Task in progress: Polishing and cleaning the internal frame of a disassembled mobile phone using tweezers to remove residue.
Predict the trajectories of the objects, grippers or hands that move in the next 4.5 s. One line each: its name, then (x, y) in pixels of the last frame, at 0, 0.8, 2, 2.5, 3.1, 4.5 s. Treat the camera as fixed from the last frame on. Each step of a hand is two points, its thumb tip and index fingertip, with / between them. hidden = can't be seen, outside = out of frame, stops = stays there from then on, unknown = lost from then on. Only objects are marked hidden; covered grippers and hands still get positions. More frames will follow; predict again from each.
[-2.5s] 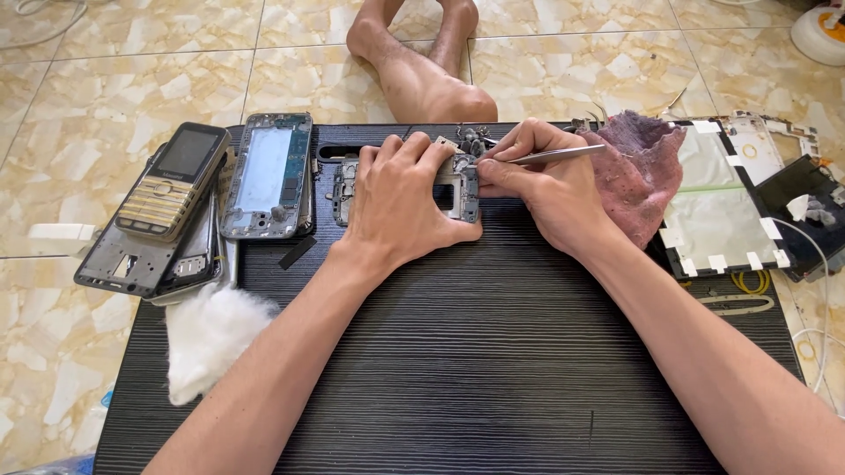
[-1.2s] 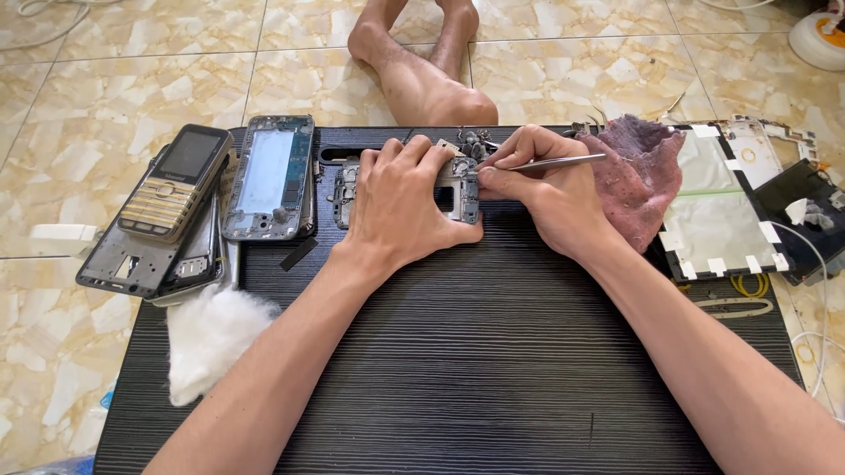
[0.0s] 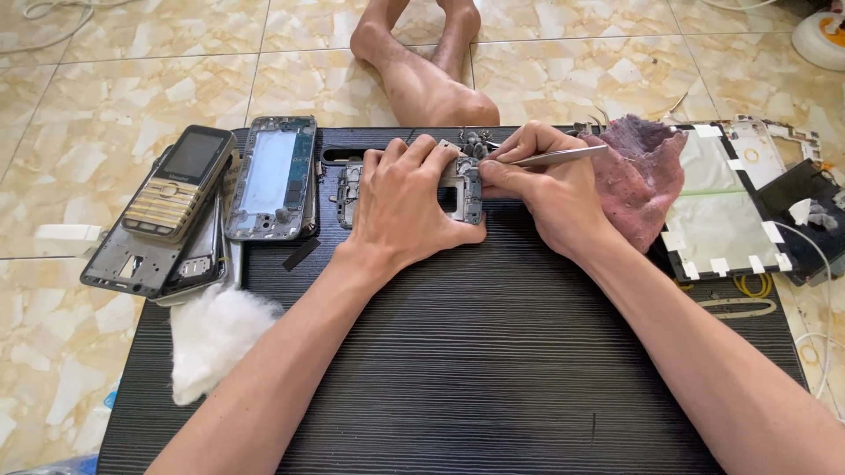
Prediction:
left hand: (491, 229)/(453, 158) (492, 219)/(452, 155) (449, 215)/(460, 169) (450, 220)/(462, 170) (449, 213)/(455, 164) (462, 212)/(437, 159)

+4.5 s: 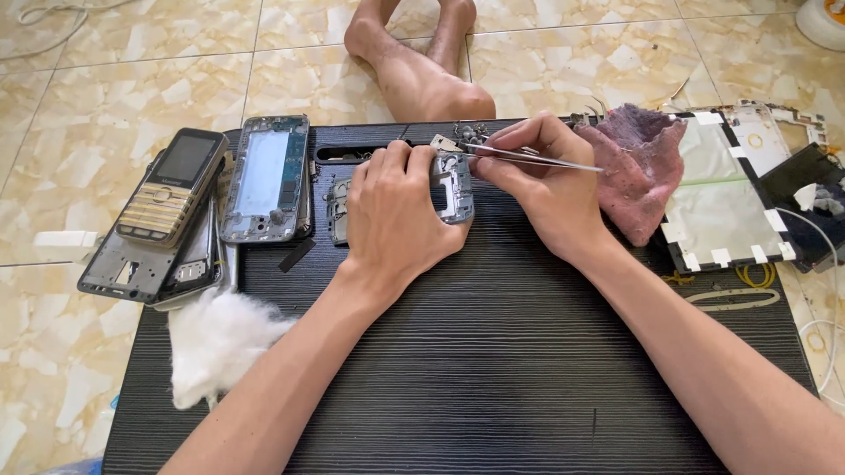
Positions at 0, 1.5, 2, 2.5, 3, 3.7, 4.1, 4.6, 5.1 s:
metal tweezers: (531, 158) (516, 178) (513, 181) (520, 176) (517, 176) (519, 175) (524, 170) (522, 161) (517, 142)
right hand: (480, 162)/(505, 152) (465, 171)/(481, 178) (461, 171)/(478, 181) (468, 167)/(484, 177) (465, 166)/(483, 176) (467, 165)/(485, 176) (479, 154)/(487, 159) (473, 171)/(486, 158) (471, 164)/(470, 156)

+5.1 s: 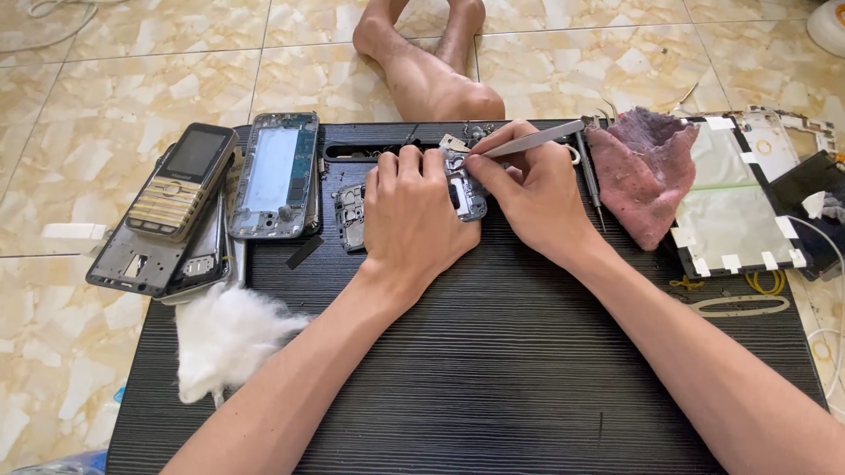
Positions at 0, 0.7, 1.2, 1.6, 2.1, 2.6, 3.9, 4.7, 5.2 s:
metal tweezers: (524, 142) (515, 152) (513, 162) (517, 146) (513, 148) (516, 145) (522, 139) (537, 153) (533, 159)
right hand: (477, 164)/(477, 156) (473, 163)/(476, 161) (467, 169)/(476, 164) (476, 166)/(478, 160) (472, 168)/(475, 163) (470, 163)/(473, 159) (474, 159)/(476, 158) (481, 159)/(492, 154) (491, 159)/(498, 147)

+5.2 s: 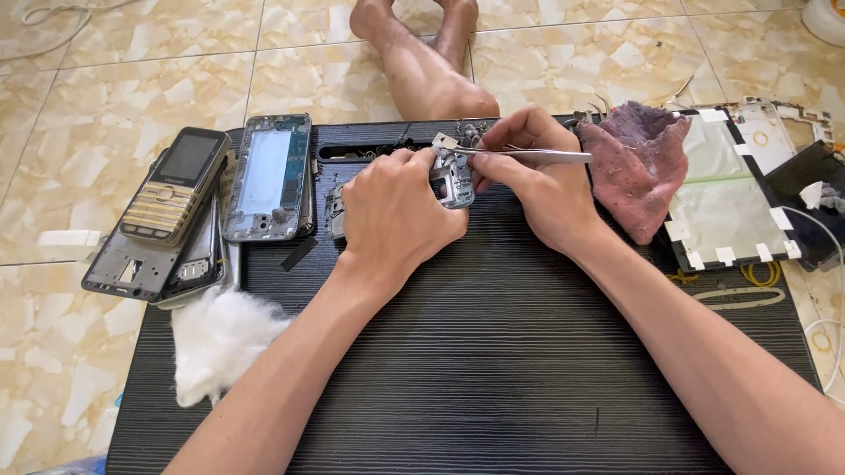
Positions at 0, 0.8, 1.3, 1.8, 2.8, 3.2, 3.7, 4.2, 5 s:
right hand: (481, 155)/(489, 142) (476, 160)/(495, 162) (475, 154)/(496, 161) (473, 156)/(493, 162) (470, 155)/(492, 161) (471, 154)/(493, 162) (471, 154)/(493, 161) (468, 154)/(490, 159) (484, 137)/(492, 142)

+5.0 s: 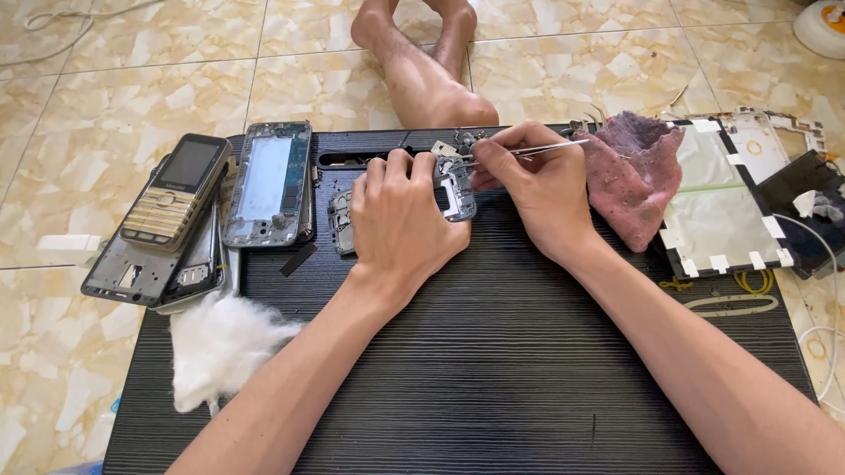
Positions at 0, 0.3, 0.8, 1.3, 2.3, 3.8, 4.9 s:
metal tweezers: (526, 150) (521, 154) (510, 178) (517, 166) (522, 165) (512, 151) (512, 148)
right hand: (482, 145)/(490, 151) (469, 162)/(487, 150) (464, 175)/(473, 163) (483, 166)/(492, 167) (479, 161)/(495, 172) (470, 161)/(479, 157) (472, 154)/(483, 157)

